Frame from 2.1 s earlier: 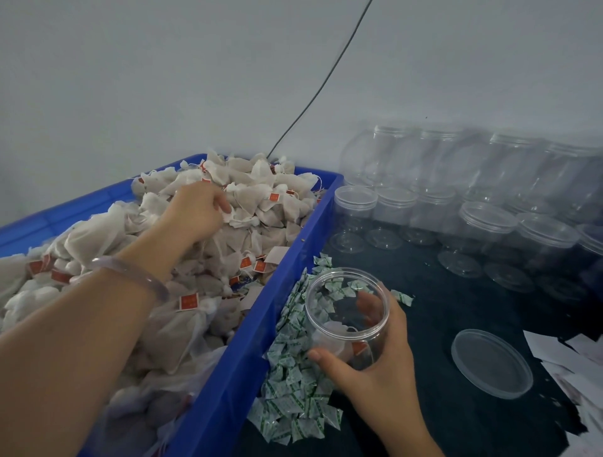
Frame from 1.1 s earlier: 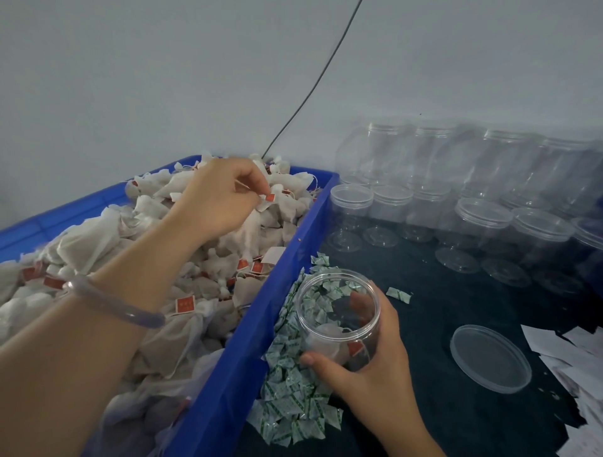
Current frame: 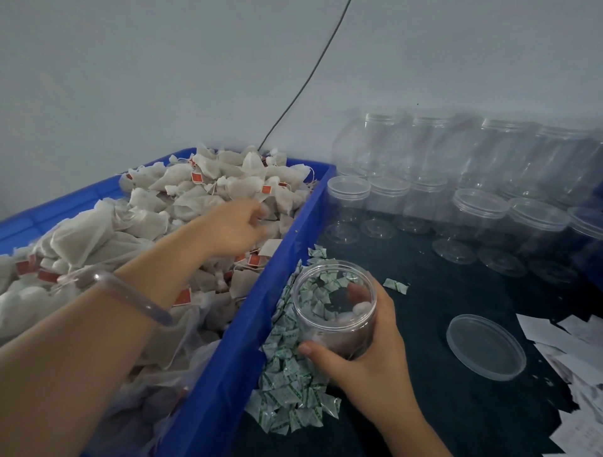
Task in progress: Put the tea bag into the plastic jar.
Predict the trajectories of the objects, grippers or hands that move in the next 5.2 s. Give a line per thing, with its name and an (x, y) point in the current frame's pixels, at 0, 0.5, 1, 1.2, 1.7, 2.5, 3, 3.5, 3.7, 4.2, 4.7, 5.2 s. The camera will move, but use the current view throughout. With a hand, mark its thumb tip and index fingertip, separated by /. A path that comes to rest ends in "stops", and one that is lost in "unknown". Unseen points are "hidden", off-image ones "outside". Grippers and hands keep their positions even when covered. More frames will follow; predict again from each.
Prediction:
white tea bag: (347, 326) (348, 325) (348, 325) (348, 324) (359, 324) stops
white tea bag: hidden (252, 266) (269, 227) (313, 228) (335, 329) (324, 339) (324, 339) (326, 339) (327, 340) hidden hidden hidden
white tea bag: hidden hidden hidden hidden hidden hidden (264, 202) (328, 274) (335, 287) (327, 303) stops
left hand: (269, 227)/(275, 220) (259, 268)/(256, 266) (288, 207)/(280, 209) (328, 207)/(321, 214) (356, 311)/(357, 301) (207, 270)/(214, 251) (265, 218)/(281, 174) (330, 268)/(364, 252) (348, 287)/(363, 274) (213, 258)/(213, 250) (213, 259)/(213, 252) (224, 230)/(216, 225)

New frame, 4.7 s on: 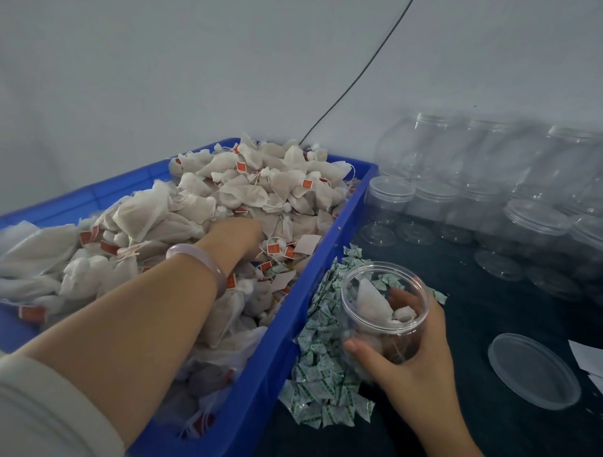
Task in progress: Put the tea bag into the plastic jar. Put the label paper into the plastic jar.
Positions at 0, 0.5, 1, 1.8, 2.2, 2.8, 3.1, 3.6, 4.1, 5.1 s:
clear plastic jar: (383, 318) (383, 317) (385, 321) (446, 308) (460, 316) (483, 356) (486, 352) (484, 347) (486, 349) (479, 346)
white tea bag: hidden (257, 201) (390, 297) (447, 304) (458, 316) (484, 352) (488, 349) (485, 345) (486, 346) (479, 344)
left hand: (251, 248)/(250, 241) (264, 220)/(257, 214) (392, 271)/(407, 277) (401, 270)/(417, 272) (425, 271)/(428, 274) (361, 333)/(370, 324) (348, 322)/(357, 309) (340, 300)/(353, 293) (354, 294)/(375, 279) (434, 284)/(469, 292)
right hand: (343, 362)/(392, 276) (342, 360)/(393, 275) (342, 355)/(398, 271) (399, 315)/(479, 268) (413, 325)/(481, 281) (440, 384)/(502, 313) (442, 378)/(504, 313) (440, 375)/(499, 308) (440, 375)/(500, 308) (448, 373)/(495, 307)

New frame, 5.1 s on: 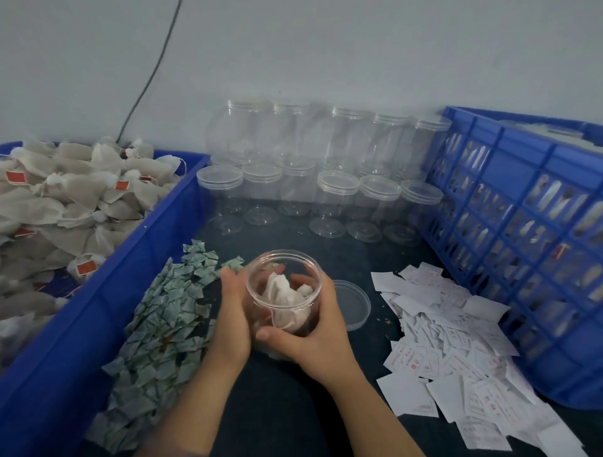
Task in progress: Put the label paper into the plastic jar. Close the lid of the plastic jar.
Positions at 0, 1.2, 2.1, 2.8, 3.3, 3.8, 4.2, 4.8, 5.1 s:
clear round jar lid: (346, 304) (346, 304) hidden (335, 321) (303, 251) (281, 265) (279, 276) (278, 279) (280, 280)
white label paper: (389, 283) (379, 260) (273, 299) (279, 288) (275, 291) hidden hidden hidden hidden
left hand: (230, 260)/(278, 258) (242, 269)/(292, 283) (244, 268)/(293, 281) (232, 263)/(286, 274) (233, 265)/(286, 275) (238, 260)/(288, 264) (239, 261)/(289, 267) (240, 264)/(291, 272) (238, 262)/(292, 274)
right hand: (258, 335)/(292, 264) (387, 268)/(383, 265) (298, 264)/(280, 258) (334, 286)/(330, 264) (318, 254)/(305, 247) (293, 284)/(288, 253) (272, 303)/(284, 267) (273, 302)/(279, 275) (273, 302)/(281, 275)

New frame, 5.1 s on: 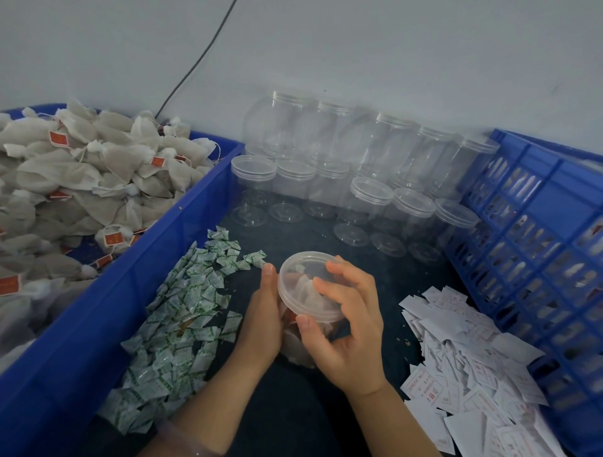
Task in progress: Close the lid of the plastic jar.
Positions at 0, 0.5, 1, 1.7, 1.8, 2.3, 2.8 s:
left hand: (270, 259)/(320, 278) (286, 271)/(312, 263) (262, 264)/(312, 267) (261, 266)/(310, 263) (262, 267)/(311, 263) (254, 263)/(303, 269) (264, 262)/(309, 289)
right hand: (303, 307)/(314, 279) (303, 310)/(342, 253) (299, 309)/(339, 251) (286, 319)/(337, 249) (284, 320)/(339, 250) (279, 305)/(295, 233) (266, 294)/(282, 247)

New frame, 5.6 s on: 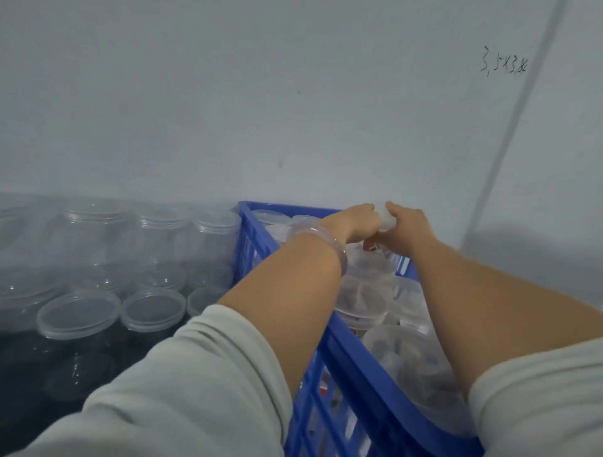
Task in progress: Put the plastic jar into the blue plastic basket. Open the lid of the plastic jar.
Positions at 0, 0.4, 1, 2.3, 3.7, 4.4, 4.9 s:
clear plastic jar: (79, 351) (79, 351) (79, 351) (65, 350) outside outside outside
clear round jar lid: (79, 313) (79, 313) (79, 313) (60, 310) outside outside outside

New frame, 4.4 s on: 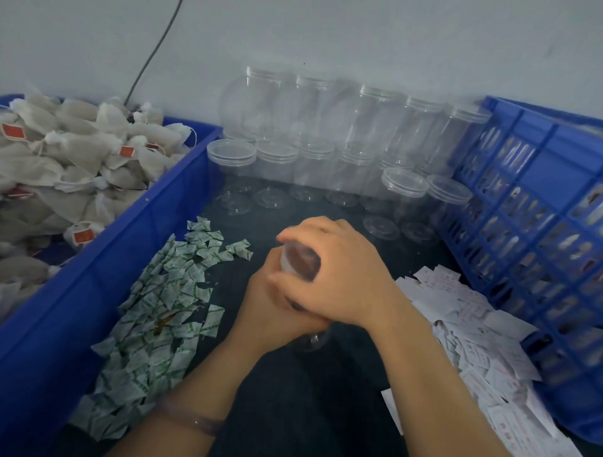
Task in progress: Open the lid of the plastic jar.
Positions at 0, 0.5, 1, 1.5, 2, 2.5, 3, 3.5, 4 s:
right hand: (268, 272)/(273, 235) (284, 289)/(273, 231) (265, 284)/(293, 217) (276, 284)/(289, 219) (276, 294)/(287, 217) (264, 287)/(286, 208) (269, 281)/(289, 211) (264, 285)/(300, 210) (299, 289)/(277, 225)

